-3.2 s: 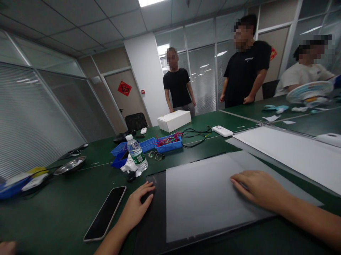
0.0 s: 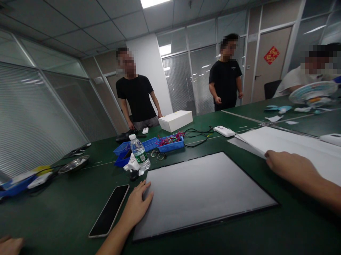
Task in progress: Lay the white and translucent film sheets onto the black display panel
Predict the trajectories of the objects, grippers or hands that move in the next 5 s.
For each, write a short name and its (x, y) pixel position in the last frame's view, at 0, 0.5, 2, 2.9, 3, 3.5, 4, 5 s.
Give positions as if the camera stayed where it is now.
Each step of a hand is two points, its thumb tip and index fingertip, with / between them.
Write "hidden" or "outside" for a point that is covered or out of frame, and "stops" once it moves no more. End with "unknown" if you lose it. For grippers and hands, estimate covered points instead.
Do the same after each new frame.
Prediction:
translucent film sheet: (249, 147) (242, 172) (198, 191) stops
white film sheet: (299, 149) (299, 149) (299, 149) (303, 151) (303, 151) (282, 158) (220, 184) (197, 192)
right hand: (267, 159)/(269, 160) (239, 192)/(226, 188) (242, 169)/(240, 165) unknown

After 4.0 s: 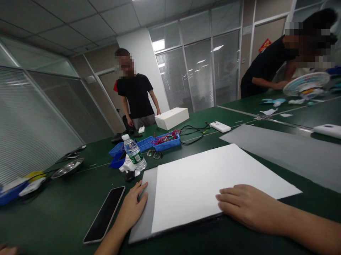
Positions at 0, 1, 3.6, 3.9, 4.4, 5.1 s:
white film sheet: (213, 184) (192, 191) stops
translucent grey film sheet: (285, 151) (285, 151) (293, 154) (274, 154) (213, 186) (207, 187)
right hand: (230, 209)/(220, 206) (229, 182)/(223, 175) (258, 156)/(256, 155) (254, 154)/(253, 153) (233, 209)/(216, 197) (239, 165)/(237, 163)

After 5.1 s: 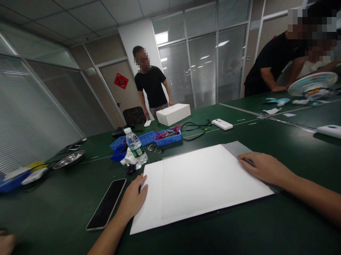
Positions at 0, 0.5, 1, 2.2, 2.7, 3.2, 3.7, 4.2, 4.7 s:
black display panel: (226, 209) hidden hidden hidden hidden hidden (193, 206) (194, 195) (195, 194)
white film sheet: (194, 184) (194, 184) (194, 184) (194, 184) (194, 184) (193, 182) (194, 176) (196, 169) (197, 168)
translucent grey film sheet: (210, 181) (202, 181) (199, 182) (193, 183) (193, 183) (193, 182) (194, 176) (196, 169) (197, 168)
left hand: (146, 184)/(146, 176) (146, 184)/(146, 176) (150, 184)/(146, 176) (149, 187)/(146, 176) (150, 185)/(147, 176) (149, 183)/(146, 176) (140, 178)/(144, 175) (148, 185)/(149, 174) (147, 184)/(150, 174)
right hand: (240, 162)/(238, 160) (236, 164)/(232, 158) (237, 163)/(238, 154) (242, 210)/(218, 187) (237, 211)/(216, 190) (241, 211)/(227, 205) (247, 208)/(231, 202) (257, 187)/(241, 187) (242, 175)/(238, 172)

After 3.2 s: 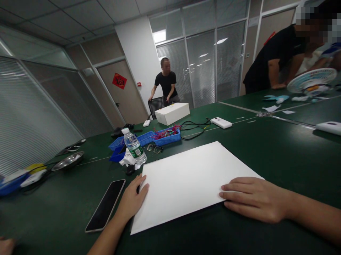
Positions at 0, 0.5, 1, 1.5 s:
black display panel: hidden (192, 206) (193, 194) (195, 193)
white film sheet: (192, 181) (193, 176) (194, 168) (196, 168)
translucent grey film sheet: (192, 181) (193, 176) (194, 168) (196, 168)
left hand: (147, 184)/(145, 176) (139, 179)/(143, 175) (147, 185)/(148, 175) (146, 184)/(149, 175)
right hand: (240, 211)/(226, 205) (246, 208)/(230, 202) (256, 186)/(240, 186) (242, 174)/(237, 171)

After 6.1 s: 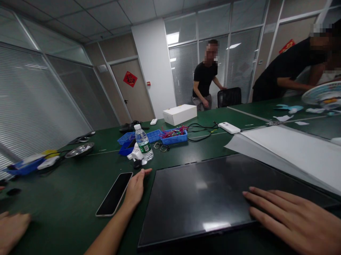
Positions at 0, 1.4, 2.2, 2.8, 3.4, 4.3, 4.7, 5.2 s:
black display panel: hidden (195, 178) (186, 183) (191, 192) (194, 193) (199, 184) (197, 183) (194, 182)
translucent film sheet: (242, 147) (270, 136) (230, 175) (219, 176) (203, 177) (197, 181) (196, 182) (192, 182)
left hand: (144, 169)/(151, 170) (152, 178)/(153, 172) (154, 178)/(154, 172) (157, 180)/(155, 171) (160, 183)/(156, 171) (160, 183)/(156, 172) (156, 182)/(156, 172) (148, 180)/(148, 172)

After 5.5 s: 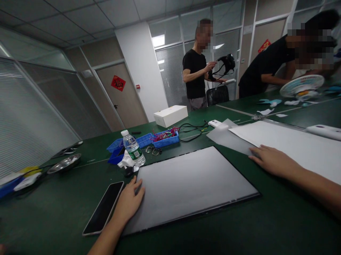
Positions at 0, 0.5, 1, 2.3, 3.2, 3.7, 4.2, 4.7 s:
translucent film sheet: (240, 142) (233, 152) (225, 162) (190, 185) (188, 185) stops
translucent grey film sheet: hidden hidden hidden hidden hidden (257, 154) (224, 173) (212, 186)
left hand: (143, 186)/(141, 179) (143, 186)/(141, 180) (142, 185)/(141, 179) (150, 191)/(147, 179) (145, 187)/(146, 181) stops

